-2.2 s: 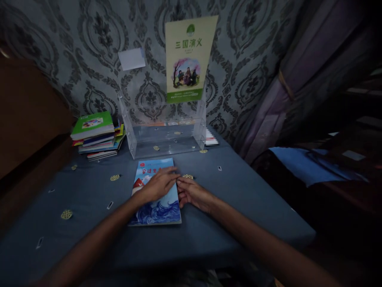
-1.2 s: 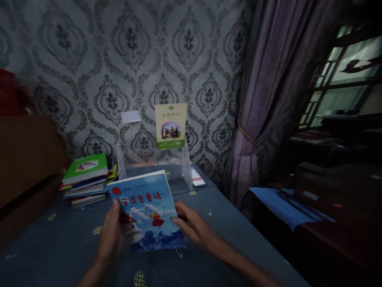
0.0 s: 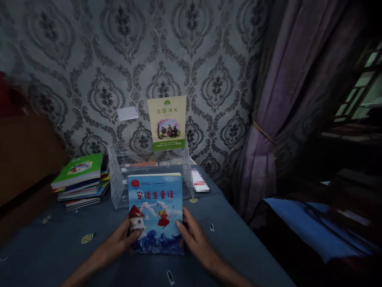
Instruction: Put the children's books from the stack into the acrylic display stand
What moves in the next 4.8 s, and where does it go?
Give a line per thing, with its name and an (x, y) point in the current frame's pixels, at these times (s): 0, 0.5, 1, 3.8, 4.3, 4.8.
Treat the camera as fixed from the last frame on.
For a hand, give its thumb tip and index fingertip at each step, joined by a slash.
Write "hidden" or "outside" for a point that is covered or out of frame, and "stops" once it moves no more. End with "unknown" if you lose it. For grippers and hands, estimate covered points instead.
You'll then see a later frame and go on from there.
blue Andersen's Fairy Tales book: (156, 214) (158, 210) (162, 99) (165, 124) stops
left hand: (142, 229)/(145, 216) (146, 220)/(148, 219) (150, 115)/(148, 122) (147, 114)/(157, 124) unknown
right hand: (175, 219)/(172, 205) (177, 205)/(172, 198) (178, 113)/(176, 109) unknown

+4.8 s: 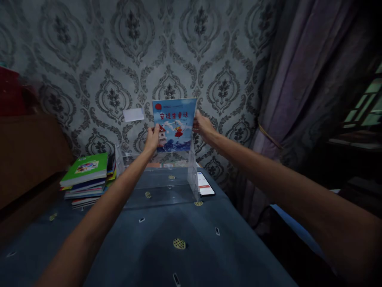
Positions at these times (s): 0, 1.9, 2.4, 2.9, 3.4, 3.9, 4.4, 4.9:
blue Andersen's Fairy Tales book: (174, 126) (177, 127) (179, 127) (183, 126) stops
green Journey to the West book: (87, 168) (87, 168) (87, 168) (87, 168) (86, 169) (83, 170) (78, 174) (69, 205)
left hand: (156, 122)/(158, 127) (161, 124)/(163, 125) (161, 127)/(160, 128) (126, 149)/(125, 142) (95, 181)/(94, 167) (86, 182)/(89, 174) (74, 187)/(86, 175) (64, 230)/(82, 208)
right hand: (196, 109)/(189, 120) (188, 106)/(180, 114) unknown

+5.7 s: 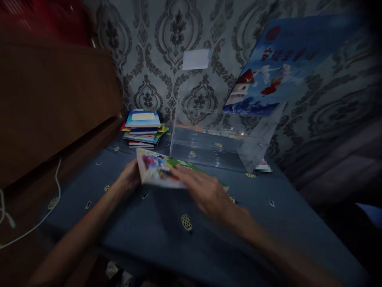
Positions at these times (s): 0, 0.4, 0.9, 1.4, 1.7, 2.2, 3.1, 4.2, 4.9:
green Journey to the West book: (170, 170) (173, 198) (186, 206) (183, 200) stops
left hand: (147, 153)/(155, 159) (157, 178)/(157, 176) (166, 197)/(157, 200) (166, 178)/(166, 177) (175, 177)/(178, 173) (177, 177)/(180, 172) (205, 216)/(214, 216) (172, 178)/(176, 171) (158, 213)/(168, 205)
right hand: (187, 184)/(171, 173) (197, 217)/(190, 205) (204, 191)/(194, 181) (201, 191)/(196, 180) (182, 186)/(175, 174) (202, 182)/(197, 172) (203, 180)/(198, 168) (200, 216)/(194, 194) (197, 223)/(192, 197)

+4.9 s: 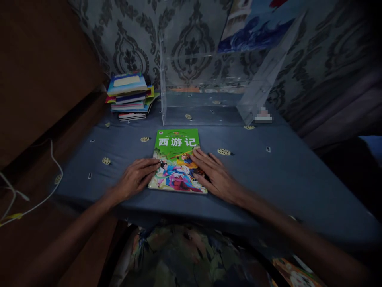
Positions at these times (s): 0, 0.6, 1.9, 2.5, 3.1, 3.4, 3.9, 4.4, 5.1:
green Journey to the West book: (177, 159) (177, 159) (182, 174) (196, 203) (192, 135) (191, 150) (187, 158) stops
left hand: (155, 172)/(164, 165) (155, 179)/(165, 173) (160, 215)/(164, 199) (151, 231)/(169, 214) (162, 106)/(155, 96) (169, 123)/(162, 117) (169, 137)/(167, 136) (166, 138)/(170, 135) (182, 139)/(186, 132)
right hand: (193, 175)/(187, 155) (194, 174)/(188, 155) (206, 229)/(195, 209) (231, 199)/(216, 185) (213, 155)/(218, 165) (208, 156)/(216, 166) (201, 151)/(206, 157) (168, 142)/(167, 130) (208, 129)/(197, 125)

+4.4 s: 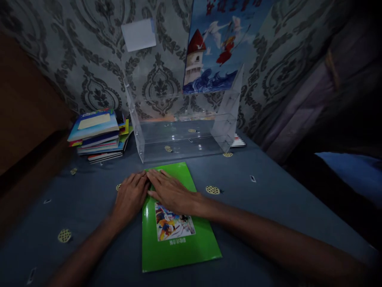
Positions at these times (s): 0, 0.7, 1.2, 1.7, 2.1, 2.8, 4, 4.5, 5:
green Journey to the West book: (174, 211) (174, 211) (174, 211) (174, 211) (174, 211) (174, 211) (179, 212) (184, 210) (176, 209)
left hand: (145, 184)/(150, 178) (164, 184)/(167, 172) (193, 211)/(203, 200) (202, 261)/(216, 243) (208, 271)/(214, 247) (147, 237)/(156, 212) (203, 257)/(208, 238) (204, 255)/(205, 238) (194, 260)/(198, 244)
right hand: (147, 191)/(145, 174) (189, 168)/(177, 162) (185, 175)/(175, 164) (182, 183)/(175, 166) (181, 184)/(174, 172) outside/(154, 261) (206, 219)/(195, 219) (212, 243)/(197, 223) (205, 257)/(196, 230)

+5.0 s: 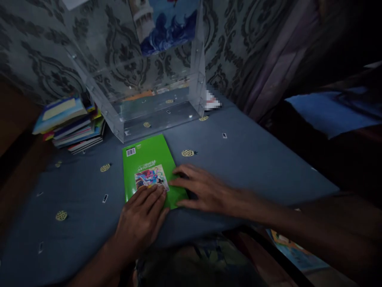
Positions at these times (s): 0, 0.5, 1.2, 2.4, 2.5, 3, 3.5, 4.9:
green Journey to the West book: (151, 174) (119, 185) (119, 184) (151, 192) (150, 193) (157, 222) (147, 172) (151, 169)
left hand: (164, 206)/(169, 195) (147, 175)/(141, 169) (145, 167)/(141, 171) (130, 203)/(126, 183) (131, 225)/(126, 185) (128, 254)/(131, 222) (63, 193)/(104, 180) (130, 160)/(128, 163)
right hand: (177, 203)/(170, 186) (140, 226)/(132, 225) (168, 144)/(159, 137) (157, 165)/(151, 154) (158, 168)/(151, 155) (180, 191)/(164, 176) (167, 171)/(161, 167) (160, 171)/(169, 177)

